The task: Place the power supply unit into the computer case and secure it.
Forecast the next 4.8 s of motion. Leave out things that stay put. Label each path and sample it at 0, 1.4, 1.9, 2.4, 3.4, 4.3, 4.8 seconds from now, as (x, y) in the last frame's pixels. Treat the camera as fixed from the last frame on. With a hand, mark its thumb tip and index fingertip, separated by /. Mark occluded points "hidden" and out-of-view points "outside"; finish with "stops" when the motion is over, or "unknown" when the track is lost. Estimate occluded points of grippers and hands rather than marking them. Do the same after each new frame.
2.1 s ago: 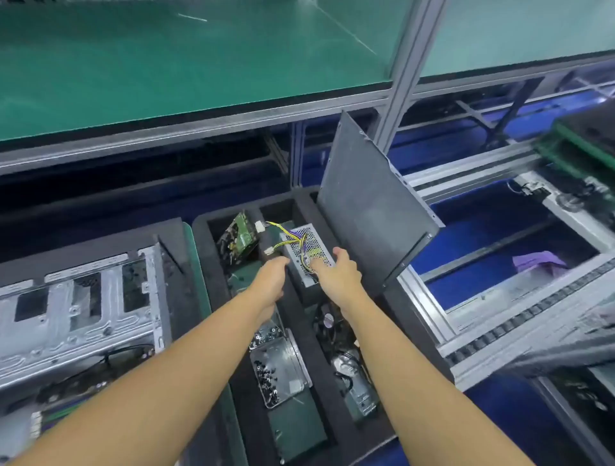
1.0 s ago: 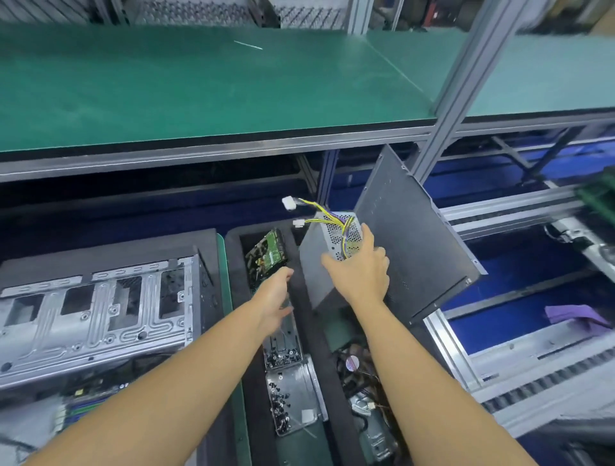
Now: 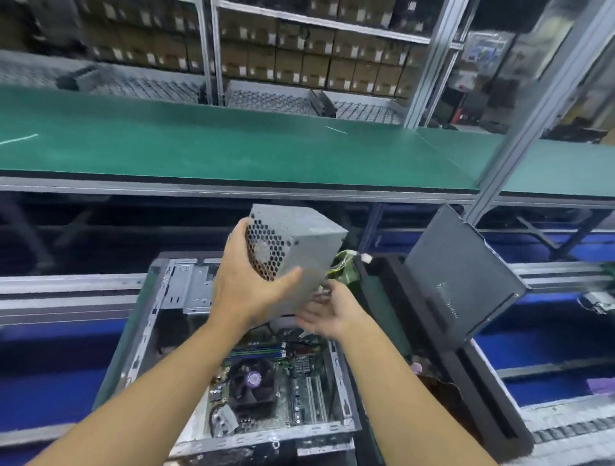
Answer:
grey metal power supply unit: (293, 255) (193, 312) (234, 337) (285, 320) (233, 356) (181, 379) (172, 372)
left hand: (299, 266)/(254, 217) (209, 345)/(151, 288) (202, 365)/(196, 326) (201, 391)/(210, 361) (199, 289)/(196, 293) (166, 315)/(178, 308) (149, 322)/(170, 307)
right hand: (315, 281)/(305, 291) (182, 263)/(190, 293) (246, 307)/(267, 301) (311, 309)/(305, 270) (249, 353)/(257, 280) (173, 367)/(220, 318) (146, 368)/(197, 320)

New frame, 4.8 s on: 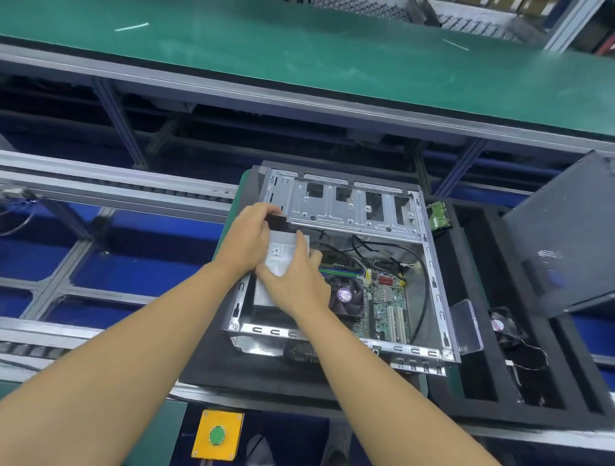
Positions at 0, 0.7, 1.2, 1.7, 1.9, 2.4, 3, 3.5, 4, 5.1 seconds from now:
grey metal power supply unit: (279, 271) (275, 274) (272, 274) (271, 274) (273, 274) (272, 278) (270, 288) (270, 290) (270, 290) (271, 296)
left hand: (260, 222)/(278, 213) (276, 233)/(274, 220) (272, 243)/(266, 216) (277, 241)/(264, 216) (276, 238)/(266, 218) (270, 231)/(263, 218) (259, 226)/(261, 226) (259, 226)/(261, 225) (260, 228)/(255, 234) (293, 337)/(275, 258)
right hand: (260, 261)/(301, 230) (271, 269)/(294, 251) (260, 272)/(292, 249) (254, 262)/(279, 257) (264, 269)/(273, 262) (266, 251)/(283, 249) (266, 262)/(275, 260) (273, 257)/(277, 270) (266, 254)/(263, 267) (278, 247)/(277, 255)

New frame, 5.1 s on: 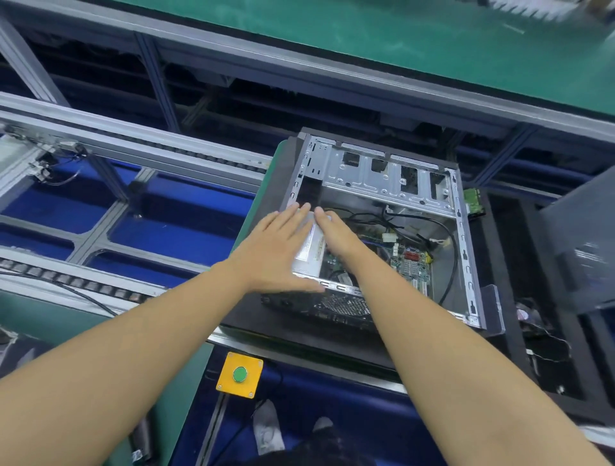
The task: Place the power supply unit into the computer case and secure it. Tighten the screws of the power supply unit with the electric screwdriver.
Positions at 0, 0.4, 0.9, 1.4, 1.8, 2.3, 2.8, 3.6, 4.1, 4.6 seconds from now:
black electric screwdriver: (141, 437) (141, 437) (141, 437) (141, 437) (141, 437) (141, 437) (133, 407) (229, 294) (474, 272) (567, 322)
left hand: (324, 284)/(311, 214) (309, 295)/(310, 221) (316, 293)/(310, 222) (329, 287)/(308, 222) (179, 324)/(186, 319) (69, 389)/(83, 384) (70, 398)/(92, 394) (209, 270)/(225, 253) (419, 231)/(428, 237) (509, 242)/(521, 241)
right hand: (313, 207)/(310, 217) (312, 206)/(305, 222) (312, 206)/(306, 217) (312, 238)/(316, 218) (211, 291)/(200, 274) (120, 379)/(140, 357) (117, 425)/(151, 379) (213, 316)/(225, 273) (438, 270)/(428, 251) (539, 313)/(541, 303)

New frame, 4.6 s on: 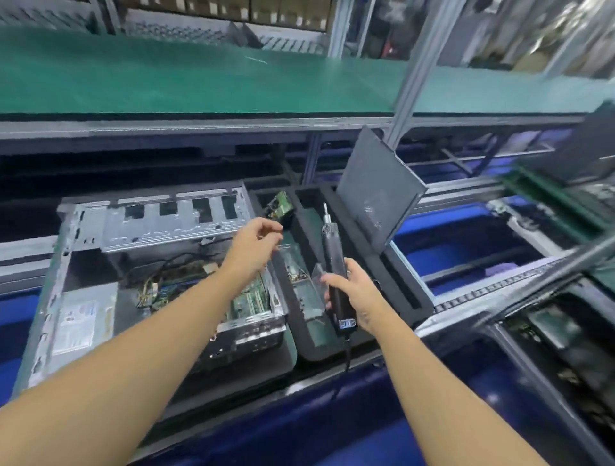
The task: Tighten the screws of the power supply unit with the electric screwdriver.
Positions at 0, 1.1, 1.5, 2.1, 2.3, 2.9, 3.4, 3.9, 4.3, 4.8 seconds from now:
black electric screwdriver: (337, 274) (351, 264) (354, 263) (347, 257) (341, 259) (263, 279) (174, 324) (157, 330) (167, 337) (160, 337)
small screw: hidden hidden hidden hidden (307, 211) (219, 217) (124, 240) (104, 244) (103, 254) (96, 255)
left hand: (276, 234)/(282, 229) (298, 282)/(301, 282) (292, 291)/(298, 294) (310, 223)/(309, 222) (304, 211)/(308, 211) (213, 210)/(221, 208) (120, 239)/(128, 232) (100, 248)/(104, 234) (100, 254)/(116, 252) (97, 250)/(100, 255)
right hand: (319, 277)/(325, 266) (341, 269)/(336, 261) (347, 276)/(339, 262) (338, 265)/(331, 258) (332, 269)/(324, 257) (249, 294)/(247, 275) (159, 341)/(166, 307) (148, 352)/(149, 301) (158, 358)/(160, 313) (154, 357)/(154, 320)

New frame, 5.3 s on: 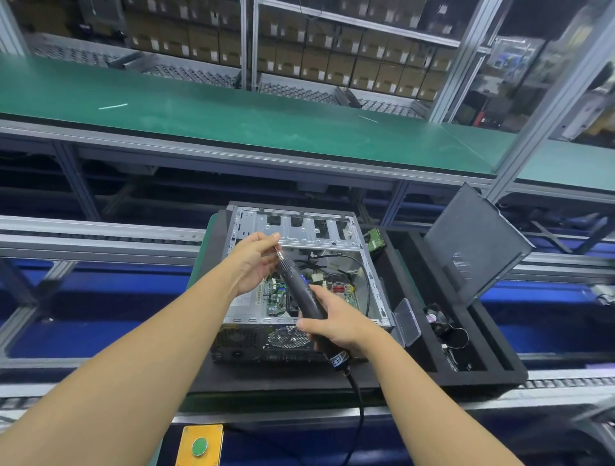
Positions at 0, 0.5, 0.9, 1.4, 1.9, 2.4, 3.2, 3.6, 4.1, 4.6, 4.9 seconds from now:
black electric screwdriver: (310, 307) (311, 304) (303, 309) (316, 325) (298, 356) (285, 400) (263, 434) (264, 434) (264, 430) (256, 426) (255, 426)
small screw: (276, 241) (274, 233) (273, 234) (310, 250) (288, 263) (279, 297) (258, 328) stops
left hand: (282, 236)/(271, 245) (273, 234)/(284, 234) (270, 234)/(286, 239) (275, 283)/(259, 267) (272, 296)/(269, 274) (265, 295)/(270, 283) (257, 289)/(267, 282) stops
right hand: (295, 324)/(296, 293) (295, 322)/(297, 288) (288, 329)/(294, 290) (294, 338)/(312, 298) (275, 370)/(298, 317) (265, 407)/(296, 349) (240, 444)/(272, 380) (244, 441)/(274, 380) (245, 436)/(276, 377) (237, 426)/(267, 373) (233, 425)/(262, 375)

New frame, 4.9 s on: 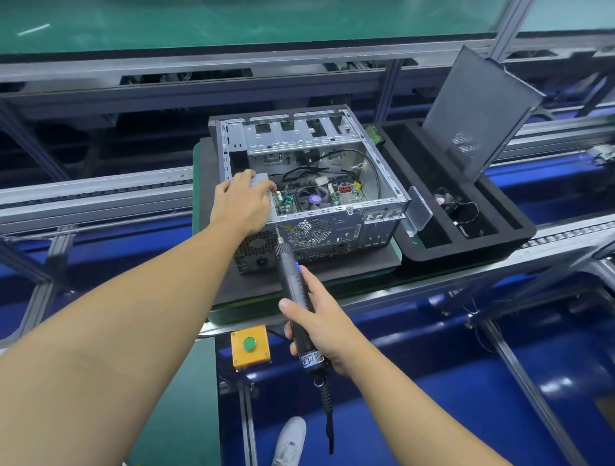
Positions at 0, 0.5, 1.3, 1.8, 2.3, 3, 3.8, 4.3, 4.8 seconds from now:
black electric screwdriver: (298, 303) (310, 305) (418, 246) (469, 200) (447, 207) (440, 211) (446, 204) stops
left hand: (261, 192)/(275, 190) (275, 204)/(286, 206) (358, 178)/(357, 185) (418, 167)/(427, 174) (396, 200)/(395, 202) (390, 222)/(389, 225) (396, 224)/(398, 226) (404, 227)/(397, 222) (399, 219)/(399, 220)
right hand: (277, 304)/(292, 262) (289, 305)/(309, 264) (404, 247)/(410, 207) (457, 195)/(458, 186) (440, 205)/(442, 193) (434, 209)/(425, 203) (438, 206)/(431, 197) stops

